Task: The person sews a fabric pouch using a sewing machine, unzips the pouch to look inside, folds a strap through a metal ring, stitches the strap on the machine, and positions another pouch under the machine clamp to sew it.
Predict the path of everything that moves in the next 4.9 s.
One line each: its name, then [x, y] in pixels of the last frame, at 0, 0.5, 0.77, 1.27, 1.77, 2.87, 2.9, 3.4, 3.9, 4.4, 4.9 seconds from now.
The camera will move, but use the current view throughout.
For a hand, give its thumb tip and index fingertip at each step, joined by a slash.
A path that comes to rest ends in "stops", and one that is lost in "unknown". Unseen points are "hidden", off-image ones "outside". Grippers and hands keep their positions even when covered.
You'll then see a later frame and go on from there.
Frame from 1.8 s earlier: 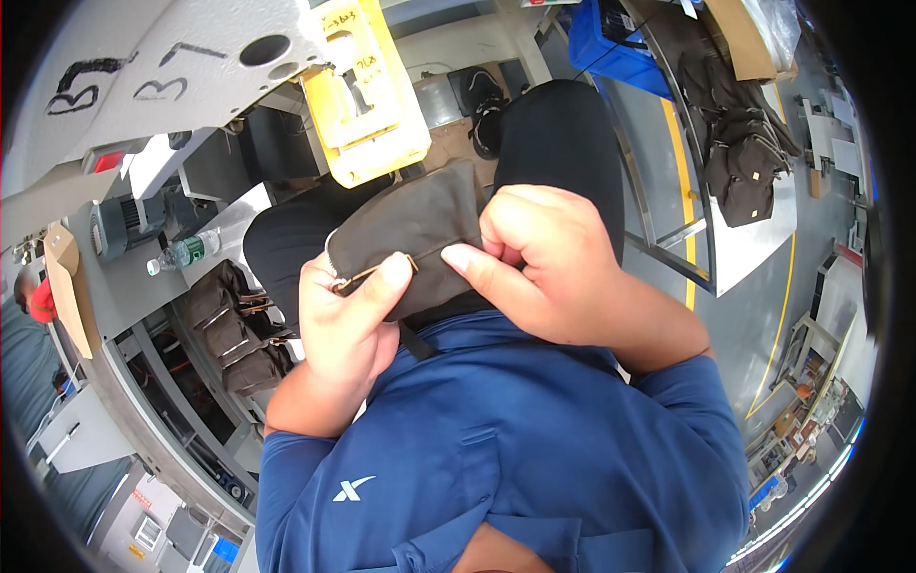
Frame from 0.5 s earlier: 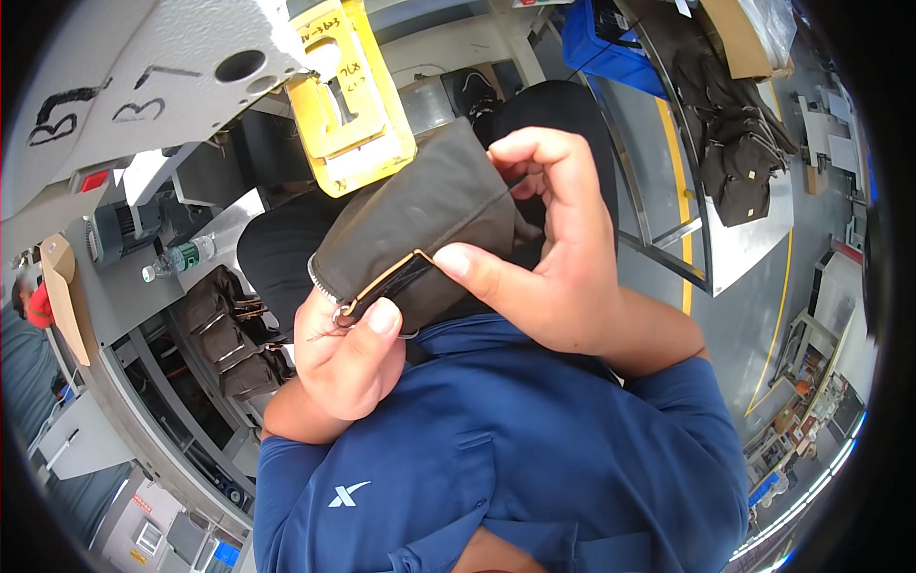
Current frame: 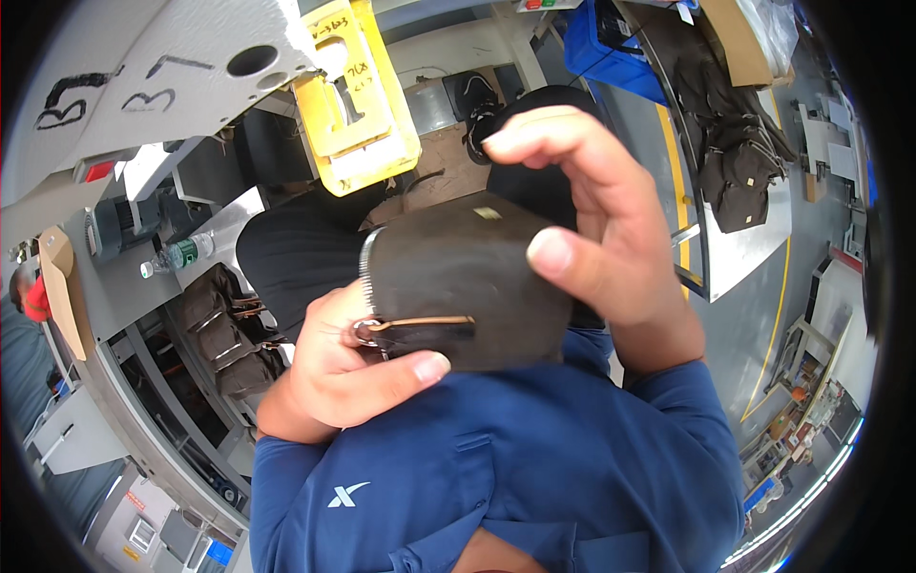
dark brown zip pouch with plaid lining: [461, 279] [494, 346] [475, 332] [469, 340] [462, 356] [443, 334] [441, 330] [432, 327] [378, 277] [397, 274] [412, 294]
left hand: [425, 356]/[439, 282] [442, 389]/[456, 348] [416, 357]/[405, 327] [405, 357]/[406, 330] [398, 342]/[385, 353] [427, 351]/[410, 333] [427, 349]/[410, 331] [398, 356]/[392, 342] [307, 264]/[307, 259] [362, 278]/[379, 242] [348, 326]/[368, 218]
right hand: [525, 265]/[500, 154] [454, 318]/[471, 296] [455, 296]/[481, 278] [449, 296]/[480, 278] [461, 336]/[458, 322] [464, 341]/[472, 324] [463, 339]/[473, 321] [458, 337]/[479, 308] [444, 291]/[451, 270] [430, 349]/[450, 331] [483, 419]/[493, 402]

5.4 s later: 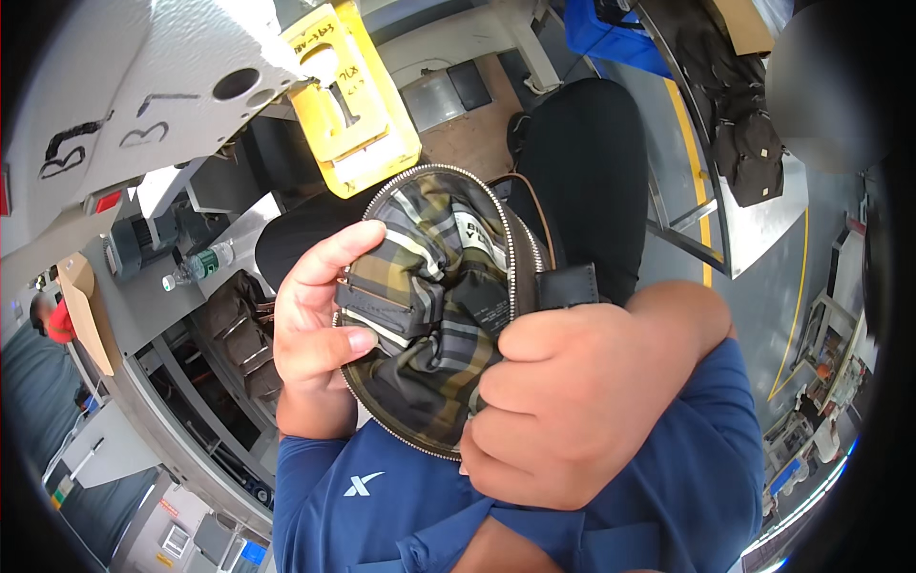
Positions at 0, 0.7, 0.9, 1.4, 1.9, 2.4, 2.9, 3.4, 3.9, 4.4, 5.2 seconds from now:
dark brown zip pouch with plaid lining: [437, 308] [434, 309] [434, 313] [446, 318] [452, 318] [451, 319] [441, 320] [418, 301] [362, 310] [346, 286] [339, 346]
left hand: [362, 343]/[370, 220] [378, 366]/[379, 243] [380, 378]/[378, 250] [392, 380]/[381, 256] [398, 385]/[377, 262] [397, 386]/[375, 258] [382, 378]/[380, 232] [370, 307]/[360, 221] [301, 305]/[310, 271] [278, 298]/[278, 271] [291, 338]/[279, 303]
right hand: [496, 440]/[508, 428] [517, 428]/[530, 405] [511, 432]/[525, 405] [534, 411]/[553, 397] [518, 423]/[527, 395] [518, 421]/[528, 393] [521, 430]/[554, 391] [500, 408]/[535, 376] [453, 317]/[456, 297] [378, 248]/[393, 243] [406, 336]/[386, 320]

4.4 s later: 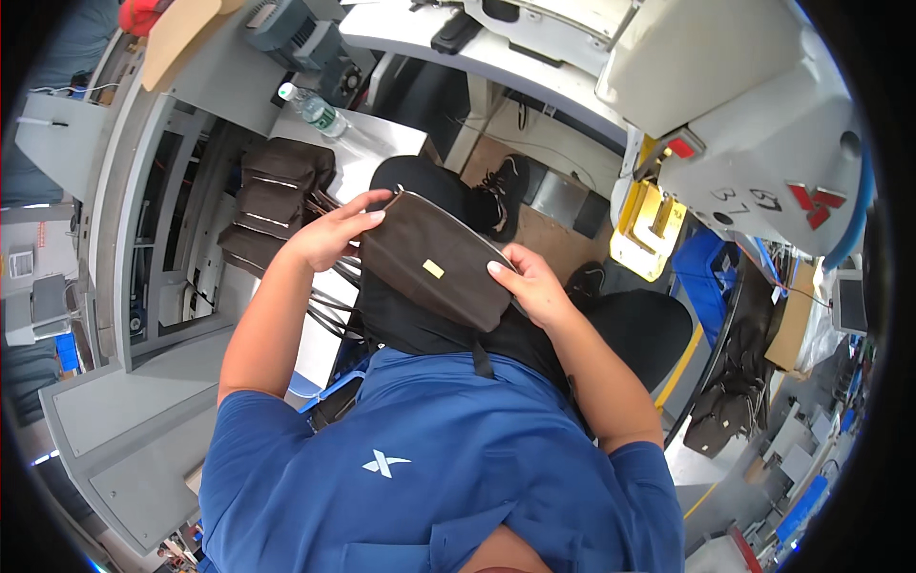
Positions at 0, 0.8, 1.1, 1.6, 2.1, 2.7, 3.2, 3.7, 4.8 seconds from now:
dark brown zip pouch with plaid lining: [435, 264] [393, 299] [401, 296] [411, 286] [431, 290] [423, 283] [414, 274] [412, 277] [191, 225]
left hand: [381, 215]/[388, 193] [354, 251]/[361, 214] [353, 290]/[362, 232] [355, 258]/[359, 239] [413, 289]/[421, 254] [412, 222]/[400, 199] [361, 236]/[365, 224] [352, 213]/[366, 216] [199, 224]/[204, 214]
right hand: [488, 266]/[496, 273] [462, 344]/[464, 321] [461, 313]/[468, 264] [470, 301]/[472, 264] [458, 304]/[461, 254] [462, 299]/[469, 252] [478, 285]/[462, 253] [486, 309]/[458, 306] [486, 293]/[480, 279]

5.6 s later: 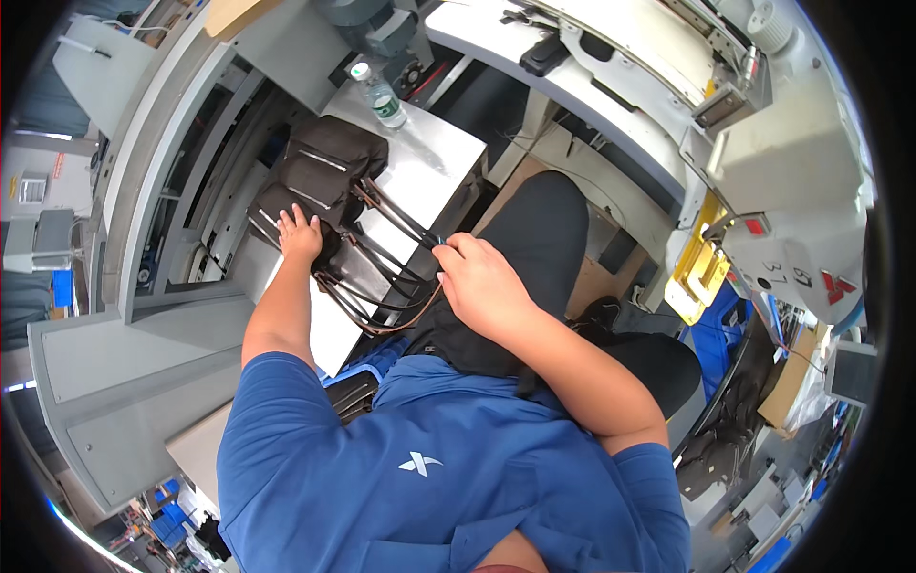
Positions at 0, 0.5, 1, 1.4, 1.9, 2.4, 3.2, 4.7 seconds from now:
dark brown zip pouch with plaid lining: [286, 222] [313, 166] hidden hidden hidden hidden hidden hidden
short black leather strap: hidden hidden hidden hidden hidden hidden [682, 352] [652, 375]
left hand: [319, 217]/[296, 204] [305, 194]/[287, 184] [521, 200]/[528, 188] [532, 225]/[544, 212] [518, 218]/[520, 209] [515, 223]/[514, 212] [638, 373]/[630, 372] [648, 380]/[655, 360]
right hand: [447, 278]/[443, 263] [629, 346]/[629, 346] [704, 413]/[703, 414] [759, 345]/[762, 346] [784, 297]/[787, 299] [774, 290]/[774, 288] [699, 349]/[699, 338] [634, 393]/[667, 392]

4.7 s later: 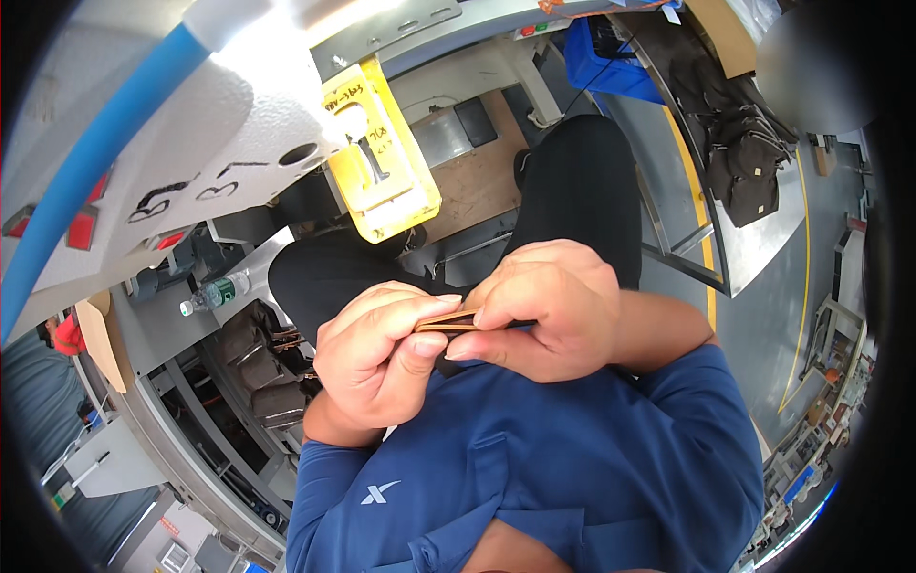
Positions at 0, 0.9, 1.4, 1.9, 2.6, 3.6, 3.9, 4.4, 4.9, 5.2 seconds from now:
short black leather strap: [449, 321] [424, 350] [418, 337] [423, 288] [456, 266] [474, 260] [471, 268] [486, 251] hidden hidden
left hand: [450, 331]/[446, 296] [398, 348]/[419, 324] [387, 337]/[416, 323] [418, 312]/[438, 274] [470, 280]/[469, 273] [483, 276]/[471, 274] [479, 281]/[462, 267] [489, 286]/[454, 248] [425, 226]/[394, 186] [417, 230]/[392, 190]
right hand: [452, 358]/[485, 317] [443, 375]/[473, 347] [434, 369]/[478, 347] [446, 321]/[467, 314] outside [481, 270]/[481, 255] [483, 278]/[480, 241] [491, 196]/[486, 165] [467, 51]/[468, 39] [451, 60]/[450, 56]

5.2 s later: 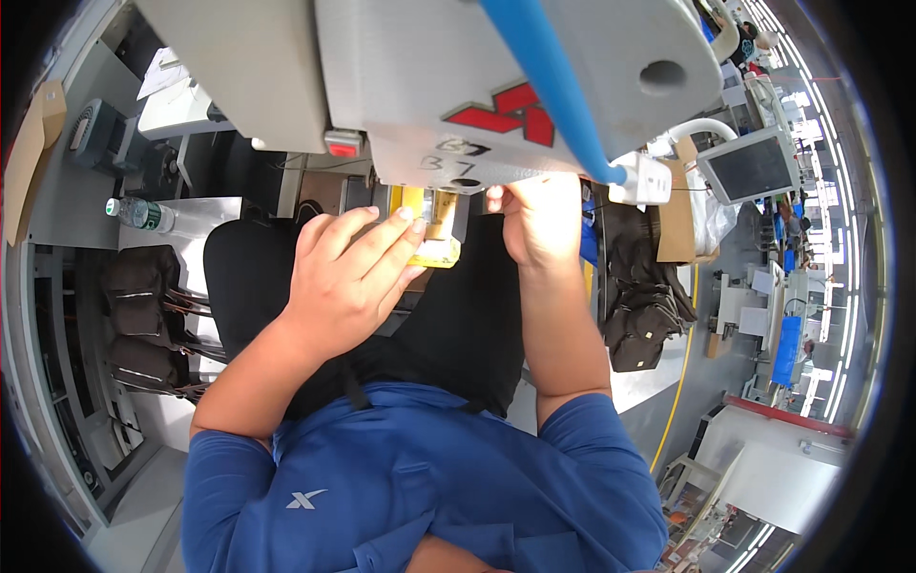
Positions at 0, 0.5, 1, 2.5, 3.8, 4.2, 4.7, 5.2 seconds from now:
left hand: [403, 269]/[413, 229] [399, 267]/[412, 221] [401, 266]/[422, 220] [420, 258]/[433, 223] [351, 279]/[328, 214] [305, 269]/[316, 169] [303, 273]/[308, 171] [311, 267]/[304, 140]
right hand: [505, 166]/[505, 163] [466, 150]/[479, 134] [452, 176]/[453, 174] [449, 183]/[455, 174] [447, 206]/[446, 212] [458, 206]/[453, 210] [447, 207]/[443, 214] [447, 205]/[444, 211]

